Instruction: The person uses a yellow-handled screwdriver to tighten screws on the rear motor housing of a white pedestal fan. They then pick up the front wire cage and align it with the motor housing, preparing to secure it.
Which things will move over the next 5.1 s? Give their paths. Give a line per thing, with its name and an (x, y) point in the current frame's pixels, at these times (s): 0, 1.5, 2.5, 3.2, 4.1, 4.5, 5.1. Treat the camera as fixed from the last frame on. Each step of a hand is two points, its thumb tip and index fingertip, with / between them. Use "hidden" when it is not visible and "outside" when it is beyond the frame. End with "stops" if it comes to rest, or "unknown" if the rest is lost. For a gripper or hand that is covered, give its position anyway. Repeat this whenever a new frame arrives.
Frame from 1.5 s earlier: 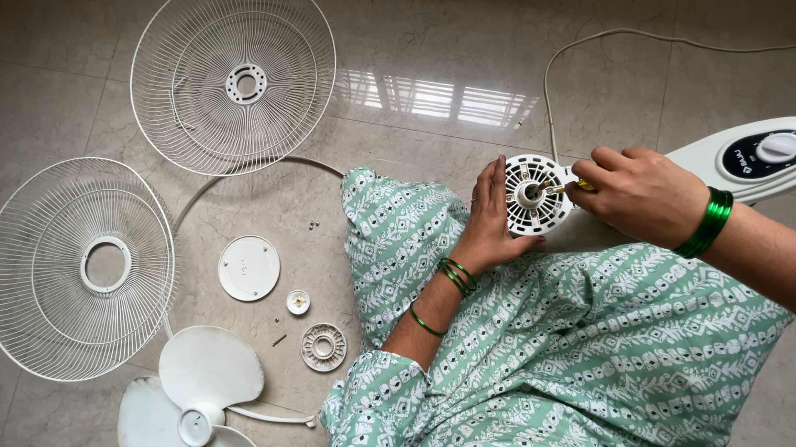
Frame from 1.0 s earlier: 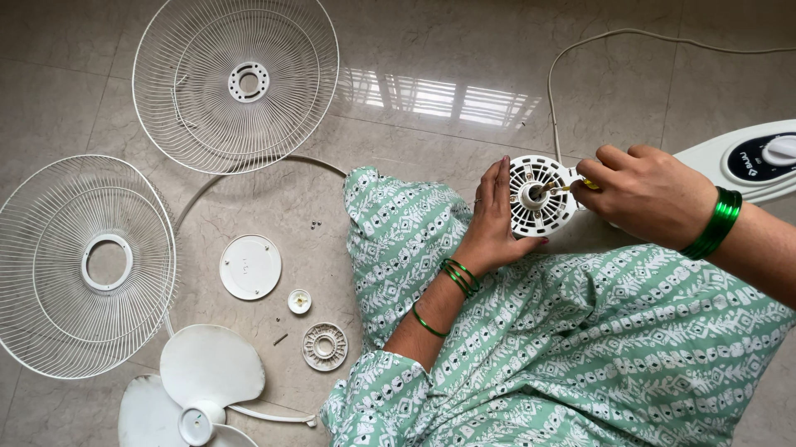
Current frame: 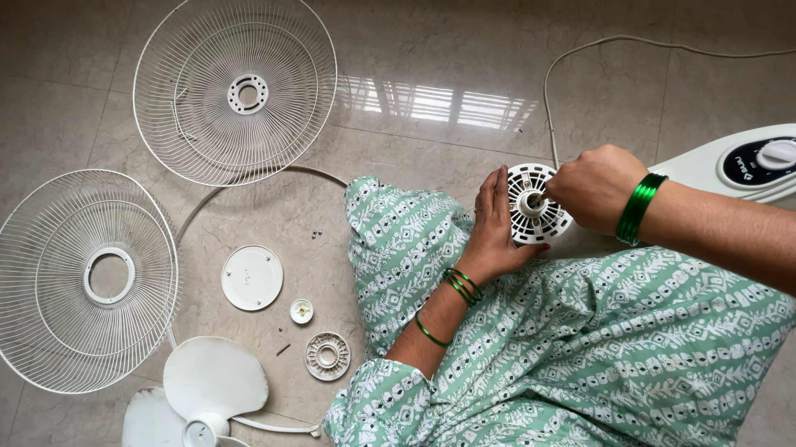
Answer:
yellow-handled screwdriver: (547, 195) (522, 209) hidden (521, 200) (518, 202) hidden hidden
left hand: (546, 248)/(499, 167) (550, 253)/(490, 172) (531, 220)/(506, 181) (495, 202)/(507, 178) (503, 205)/(518, 193) (509, 202)/(518, 200) (547, 248)/(477, 157)
right hand: (573, 198)/(577, 200) (545, 211)/(535, 206) (530, 208)/(535, 203) (540, 199)/(550, 192) (533, 204)/(544, 198) (530, 203)/(541, 198) (538, 204)/(545, 204)

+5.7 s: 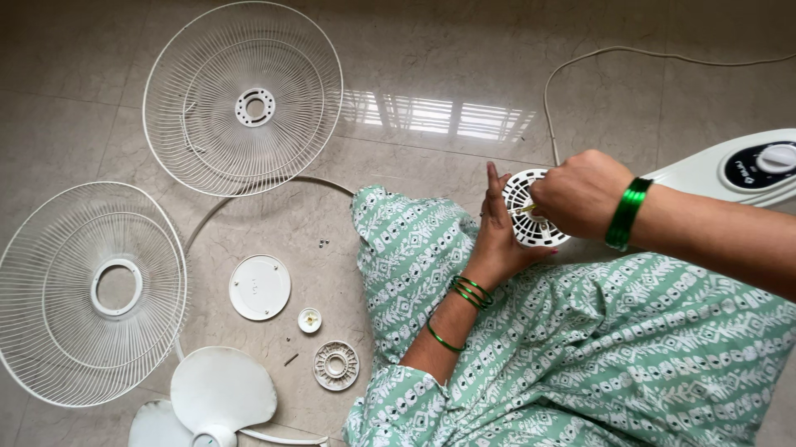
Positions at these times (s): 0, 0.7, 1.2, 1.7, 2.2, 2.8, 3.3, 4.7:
yellow-handled screwdriver: (531, 207) (571, 183) (568, 184) (548, 181) (553, 184) (540, 183) (546, 176) (541, 182)
white fan body with motor housing: (537, 209) (548, 211) (549, 211) (546, 216) (550, 219) (542, 220) stops
left hand: (559, 253)/(485, 164) (565, 249)/(511, 163) (562, 248)/(511, 163) (540, 199)/(543, 177) (537, 192)/(548, 192) (533, 191)/(540, 191) (531, 193)/(542, 189) (551, 248)/(533, 172)
right hand: (535, 212)/(563, 207) (577, 190)/(583, 179) (568, 193)/(581, 185) (553, 160)/(557, 148) (573, 183)/(551, 171) (550, 192)/(538, 160) (568, 186)/(569, 172) (561, 182)/(572, 183)

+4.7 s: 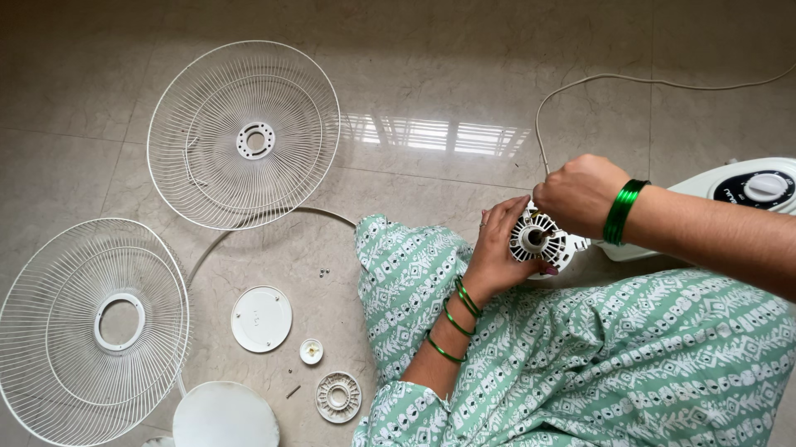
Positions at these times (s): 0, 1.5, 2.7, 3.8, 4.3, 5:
yellow-handled screwdriver: (536, 207) (604, 240) (587, 234) (700, 218) (642, 247) (602, 144)
white fan body with motor housing: (540, 238) (551, 236) (549, 235) (549, 237) (551, 230) (567, 223)
left hand: (549, 271)/(528, 198) (564, 284)/(520, 186) (561, 281)/(522, 187) (559, 283)/(506, 193) (569, 278)/(517, 185) (560, 271)/(521, 210)
right hand: (555, 207)/(566, 208) (617, 250)/(611, 234) (612, 248)/(598, 227) (686, 240)/(683, 253) (622, 225)/(618, 227) (574, 156)/(579, 155)

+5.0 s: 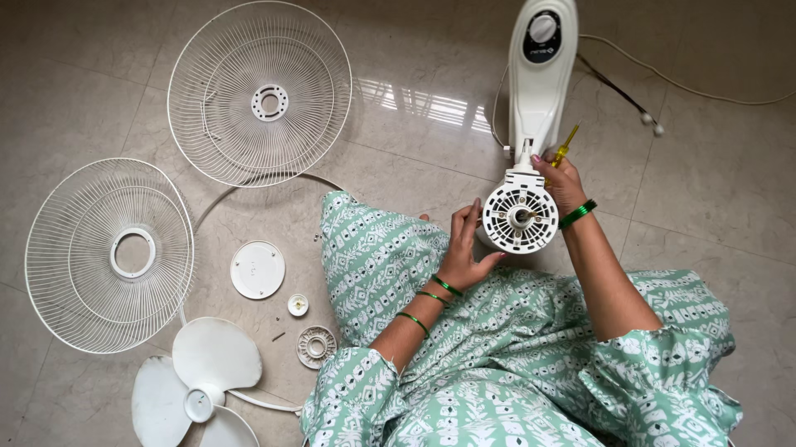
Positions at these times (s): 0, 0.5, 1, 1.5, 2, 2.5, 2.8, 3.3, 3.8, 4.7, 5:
yellow-handled screwdriver: (562, 150) (597, 209) (597, 227) (602, 226) (595, 227) (589, 239) (577, 226) hidden hidden hidden hidden
left hand: (505, 256)/(477, 198) (510, 259)/(487, 196) (510, 260)/(489, 199) (516, 270)/(491, 199) (496, 256)/(474, 204) (484, 245)/(465, 197) (478, 240)/(455, 198) (447, 253)/(445, 234) (250, 181)/(254, 195) (263, 162)/(269, 171) (277, 175)/(265, 170)
right hand: (537, 158)/(543, 158) (563, 206)/(575, 207) (564, 220)/(574, 225) (578, 222)/(579, 222) (576, 226)/(591, 223) (569, 220)/(596, 222) (591, 227)/(600, 214) (579, 225)/(589, 217) (554, 224)/(574, 217) (554, 219)/(572, 223) (570, 229)/(580, 228)

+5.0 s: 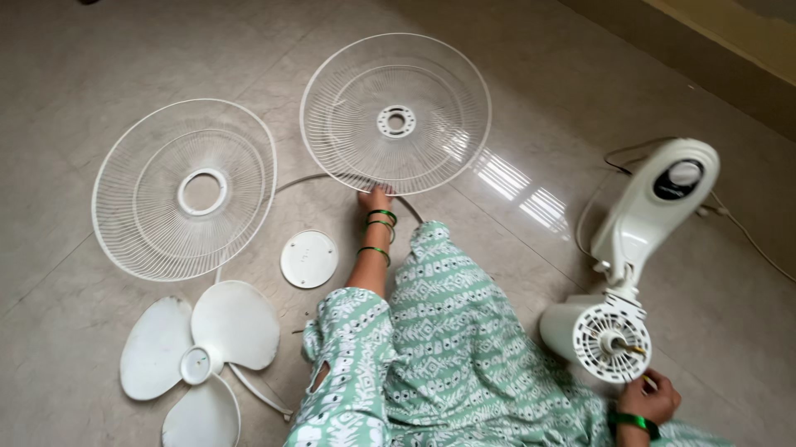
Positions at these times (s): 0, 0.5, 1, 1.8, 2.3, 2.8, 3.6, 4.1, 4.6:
yellow-handled screwdriver: hidden (642, 359) (673, 386) stops
white wire cage with perforated hub: (396, 122) (432, 106) (721, 237) (668, 334) (676, 335) (646, 343) (615, 341) (615, 344) (608, 341)
left hand: (376, 177)/(366, 168) (401, 231)/(387, 202) (567, 364)/(577, 310) (523, 196)/(578, 173) (521, 297)/(525, 227) (514, 313)/(521, 260) (499, 325)/(503, 273) (500, 339)/(499, 287) (492, 361)/(484, 308)
right hand: (640, 357)/(650, 359) (637, 377)/(644, 372) outside outside outside outside outside outside/(788, 437) outside/(783, 421)

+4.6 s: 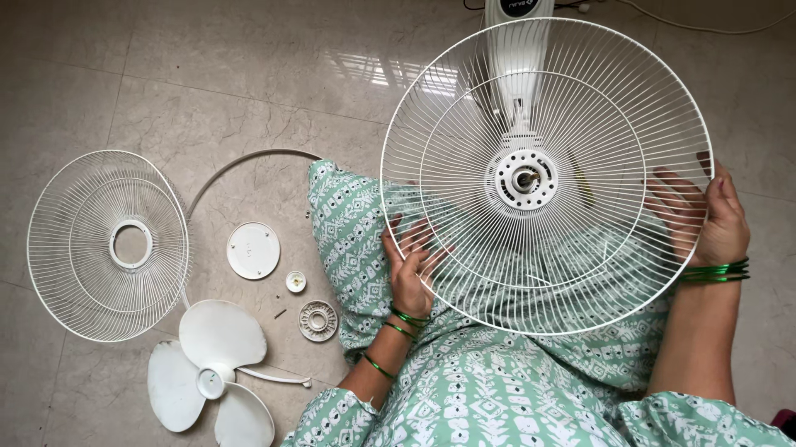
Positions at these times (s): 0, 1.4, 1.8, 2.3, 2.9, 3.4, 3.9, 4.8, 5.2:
left hand: (423, 255)/(396, 215) (376, 197)/(370, 183) (397, 213)/(374, 178) (388, 199)/(375, 163) (392, 170)/(386, 145) (384, 160)/(386, 140) (384, 166)/(380, 143) (367, 205)/(339, 160) (263, 236)/(243, 214)
right hand: (721, 179)/(701, 160) (685, 235)/(687, 219) (695, 208)/(697, 191) (669, 246)/(678, 226) (656, 260)/(658, 249) (669, 246)/(664, 234) (672, 244)/(667, 232) (503, 250)/(546, 200) (514, 243)/(549, 199)

